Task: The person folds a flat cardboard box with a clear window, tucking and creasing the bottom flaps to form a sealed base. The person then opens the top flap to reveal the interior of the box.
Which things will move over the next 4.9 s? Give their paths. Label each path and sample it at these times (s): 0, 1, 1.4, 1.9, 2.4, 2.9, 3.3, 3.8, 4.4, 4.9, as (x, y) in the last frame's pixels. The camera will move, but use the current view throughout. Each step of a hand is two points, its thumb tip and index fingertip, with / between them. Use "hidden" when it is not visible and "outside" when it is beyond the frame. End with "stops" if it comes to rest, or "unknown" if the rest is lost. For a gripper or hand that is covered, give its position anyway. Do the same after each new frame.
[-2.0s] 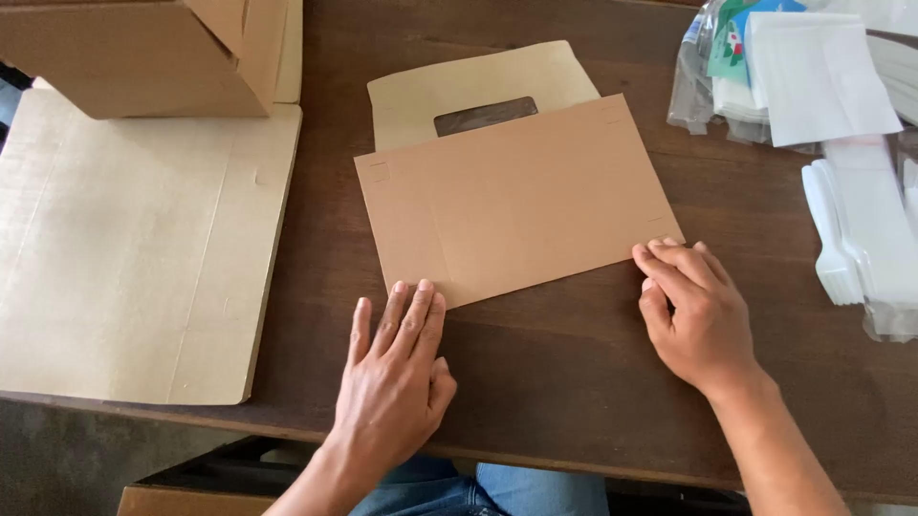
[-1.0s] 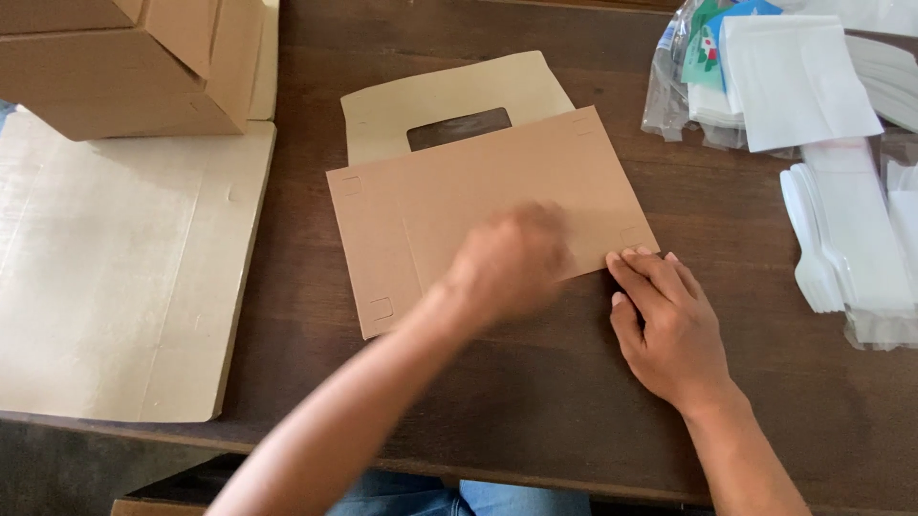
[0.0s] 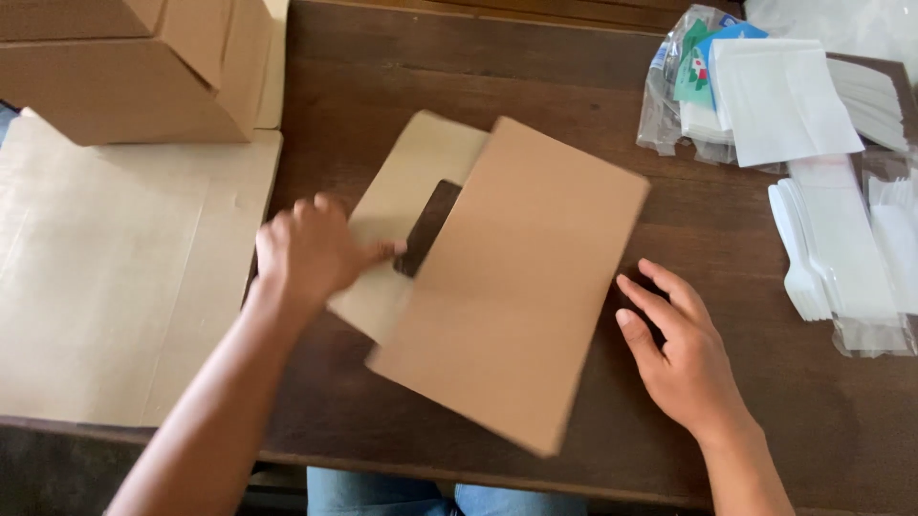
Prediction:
flat brown cardboard box with clear window: (480, 272) (462, 245) (480, 234) (481, 237) (480, 237) (491, 236) stops
left hand: (409, 245)/(323, 224) (421, 384)/(424, 330) (476, 390)/(459, 321) (402, 413)/(348, 336) (375, 399)/(336, 327) (376, 382)/(381, 347) (382, 370)/(399, 349) (415, 361)/(433, 339) (426, 360)/(439, 336) (424, 359)/(439, 336)
right hand: (627, 317)/(621, 282) (571, 335)/(560, 282) (547, 384)/(552, 315) (601, 399)/(624, 334) (604, 391)/(609, 346) (587, 395)/(588, 359) (589, 390)/(591, 355) (599, 389)/(619, 336) (633, 350)/(621, 335) (629, 342)/(622, 337)

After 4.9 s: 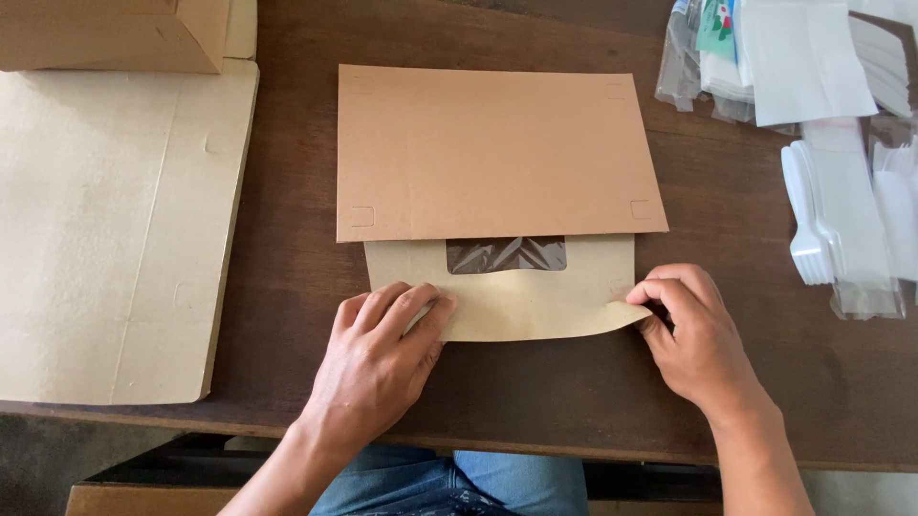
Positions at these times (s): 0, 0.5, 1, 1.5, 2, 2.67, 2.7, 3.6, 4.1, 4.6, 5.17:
flat brown cardboard box with clear window: (502, 195) (484, 191) stops
left hand: (433, 326)/(450, 302) (429, 323)/(441, 300) (427, 322)/(442, 298) (429, 324)/(438, 297) (414, 328)/(433, 306) (410, 325)/(423, 323) (408, 326)/(424, 323) (430, 335)/(447, 312) (435, 332)/(453, 325) (465, 306)/(454, 317) (460, 292)/(442, 314)
right hand: (639, 307)/(633, 301) (655, 308)/(665, 306) (572, 333)/(568, 294) (531, 325)/(522, 301) (592, 313)/(566, 299) (619, 316)/(608, 281) (617, 316)/(607, 282) (555, 317)/(532, 299) (562, 304)/(535, 294) (550, 303)/(532, 297) (562, 293)/(555, 289)

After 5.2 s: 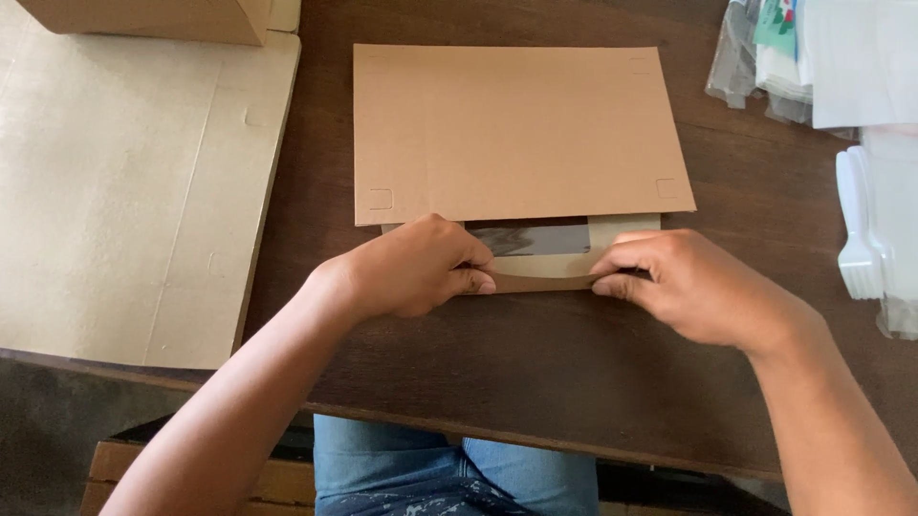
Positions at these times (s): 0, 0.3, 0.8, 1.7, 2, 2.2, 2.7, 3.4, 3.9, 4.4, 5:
left hand: (492, 280)/(471, 301) (488, 276)/(455, 300) (514, 274)/(472, 291) (511, 283)/(481, 267) (483, 279)/(479, 282) (478, 281)/(480, 273) (466, 304)/(534, 267) (553, 355)/(557, 279) (563, 343)/(556, 277) (416, 301)/(446, 272) (438, 286)/(438, 292)
right hand: (596, 288)/(588, 285) (600, 279)/(593, 282) (598, 279)/(599, 275) (596, 274)/(615, 268) (595, 272)/(614, 268) (591, 271)/(614, 270) (594, 272)/(613, 270) (602, 274)/(616, 263) (605, 274)/(612, 246) stops

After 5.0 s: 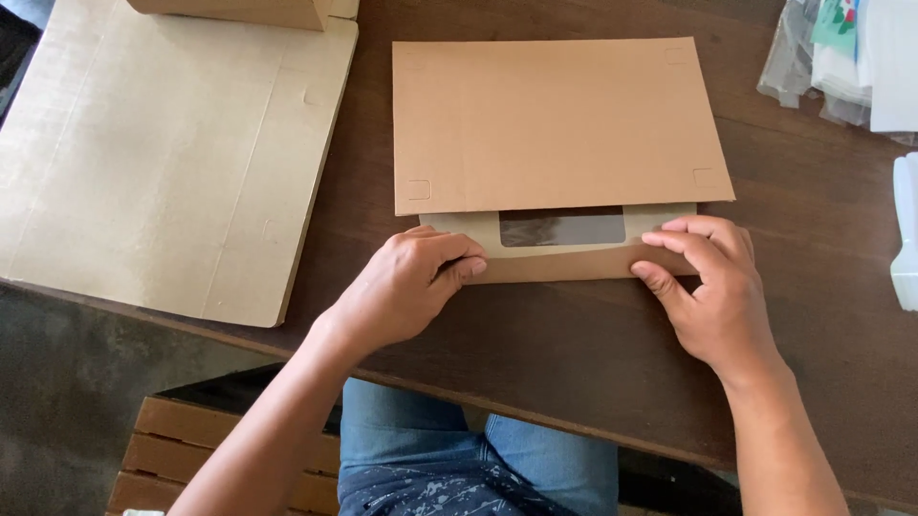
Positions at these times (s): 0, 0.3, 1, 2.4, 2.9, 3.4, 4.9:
left hand: (477, 263)/(476, 271) (473, 268)/(480, 267) (473, 269)/(477, 265) (476, 293)/(482, 273) (505, 319)/(538, 262) (589, 333)/(566, 258) (605, 342)/(613, 272)
right hand: (638, 268)/(648, 240) (638, 267)/(648, 239) (639, 269)/(649, 240) (640, 268)/(649, 239) (642, 266)/(648, 239) (642, 266)/(648, 237) (688, 260)/(666, 251)

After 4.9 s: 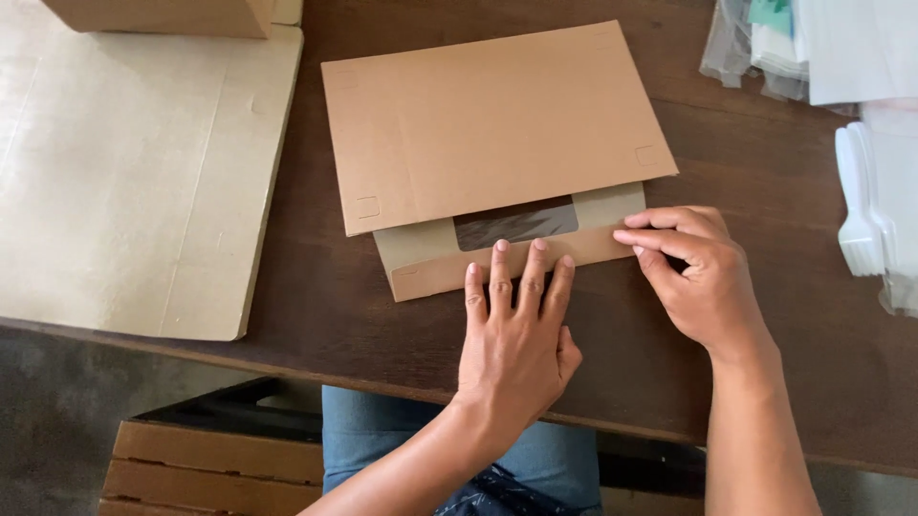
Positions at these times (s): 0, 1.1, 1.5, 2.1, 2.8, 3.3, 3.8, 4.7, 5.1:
left hand: (565, 329)/(567, 259) (581, 322)/(548, 248) (581, 327)/(548, 248) (580, 329)/(548, 253) (545, 324)/(514, 254) (497, 332)/(455, 271) (496, 328)/(455, 275) (503, 320)/(500, 262) (503, 325)/(507, 261)
right hand: (639, 243)/(617, 234) (583, 269)/(569, 250) (583, 270)/(567, 248) (579, 273)/(565, 250) (560, 264)/(566, 246) stops

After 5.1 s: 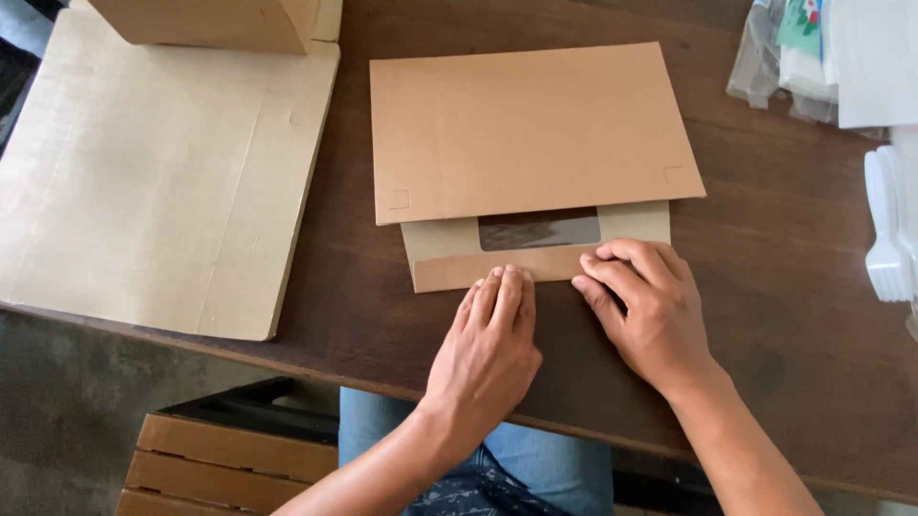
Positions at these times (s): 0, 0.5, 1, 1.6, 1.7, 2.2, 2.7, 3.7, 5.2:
left hand: (520, 337)/(526, 274) (528, 335)/(534, 272) (532, 326)/(536, 275) (536, 342)/(545, 277) (541, 338)/(546, 278) (550, 349)/(559, 278) (558, 350)/(572, 280) (430, 324)/(436, 277) (427, 323)/(436, 277)
right hand: (581, 275)/(587, 261) (588, 277)/(577, 269) (560, 303)/(550, 279) (586, 312)/(565, 280) (599, 309)/(572, 283) (624, 308)/(596, 275) (650, 301)/(631, 271) (588, 305)/(567, 277) (540, 306)/(526, 279)

